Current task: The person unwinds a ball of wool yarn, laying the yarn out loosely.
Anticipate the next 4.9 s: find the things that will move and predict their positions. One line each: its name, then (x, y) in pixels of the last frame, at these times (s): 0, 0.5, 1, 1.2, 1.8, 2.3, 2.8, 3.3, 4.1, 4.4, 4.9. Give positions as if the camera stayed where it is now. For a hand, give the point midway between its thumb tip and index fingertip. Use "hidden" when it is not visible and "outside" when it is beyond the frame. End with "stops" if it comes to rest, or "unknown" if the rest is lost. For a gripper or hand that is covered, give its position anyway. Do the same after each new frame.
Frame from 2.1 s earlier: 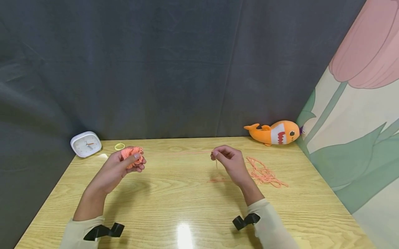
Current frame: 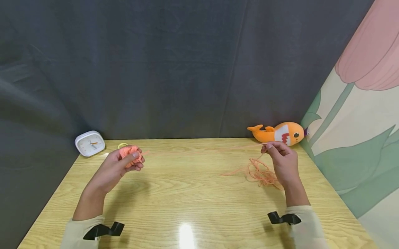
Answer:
left hand: (146, 155) (144, 154) (143, 154) (142, 154) (140, 153) (136, 152) (142, 154) (148, 156) (150, 156) stops
right hand: (270, 146) (286, 143) (296, 143) (299, 143) (305, 145) (305, 147) (285, 154) (272, 150) (202, 154) (182, 161) (163, 172)

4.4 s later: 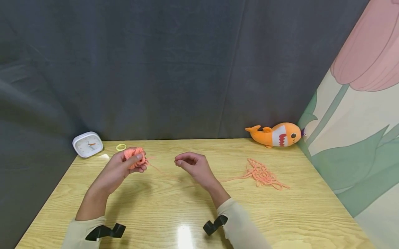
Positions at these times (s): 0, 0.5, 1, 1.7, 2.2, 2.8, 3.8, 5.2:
ball of orange yarn: (135, 156) (137, 157) (138, 157) (141, 159) (140, 160) (138, 158) (132, 157) (127, 154)
loose orange yarn strand: (264, 175) (263, 174) (264, 174) (263, 175) (263, 174) (263, 174) (251, 174) (263, 174)
right hand: (181, 161) (162, 172) (162, 170) (184, 166) (201, 159) (213, 157) (241, 151) (296, 145)

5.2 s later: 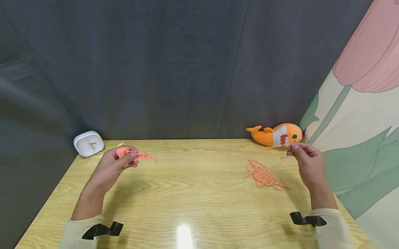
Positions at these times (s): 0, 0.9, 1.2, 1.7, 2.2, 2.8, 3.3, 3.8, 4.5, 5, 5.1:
loose orange yarn strand: (264, 175) (264, 176) (265, 175) (265, 176) (265, 176) (265, 176) (265, 176) (265, 176) (265, 176) (271, 178) (273, 179)
right hand: (297, 146) (296, 157) (280, 160) (271, 154) (223, 154) (184, 163) (166, 172) (177, 168) (213, 156) (232, 149) (235, 148)

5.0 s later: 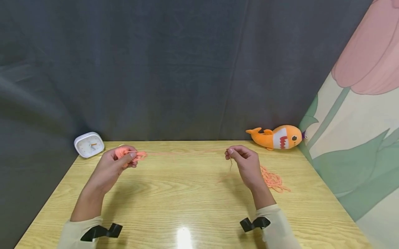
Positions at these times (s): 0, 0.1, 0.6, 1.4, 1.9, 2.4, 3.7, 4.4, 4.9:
ball of orange yarn: (125, 154) (125, 153) (123, 154) (121, 153) (120, 153) (119, 153) stops
loose orange yarn strand: (271, 179) (273, 180) (254, 177) (263, 178) stops
left hand: (142, 154) (142, 154) (141, 154) (138, 152) (137, 152) (136, 151) (132, 148) (134, 150) (135, 150)
right hand: (232, 150) (236, 149) (249, 146) (269, 144) (283, 144) (298, 144) (305, 154) (276, 163) (269, 154)

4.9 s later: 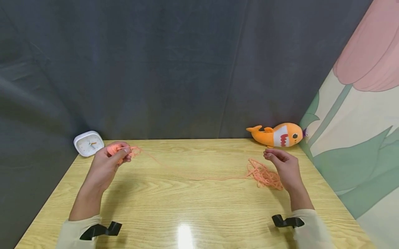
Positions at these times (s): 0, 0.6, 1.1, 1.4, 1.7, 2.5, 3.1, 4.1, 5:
loose orange yarn strand: (266, 176) (266, 176) (266, 176) (266, 176) (266, 176) (267, 175) (267, 176) (267, 176) (277, 179)
right hand: (270, 152) (223, 150) (195, 154) (183, 156) (171, 158) (160, 163) (172, 162) (214, 153) (243, 149)

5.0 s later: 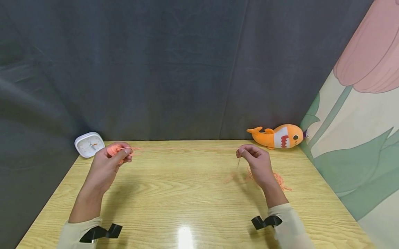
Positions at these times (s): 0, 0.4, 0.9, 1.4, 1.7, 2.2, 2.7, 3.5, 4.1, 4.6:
loose orange yarn strand: (277, 181) (256, 176) (264, 178) stops
left hand: (136, 149) (136, 149) (135, 149) (134, 148) (134, 149) (134, 149) (133, 150) (140, 153) stops
right hand: (243, 150) (252, 150) (268, 149) (283, 149) (290, 151) (304, 155) (311, 157) (282, 160) (225, 152) (190, 158)

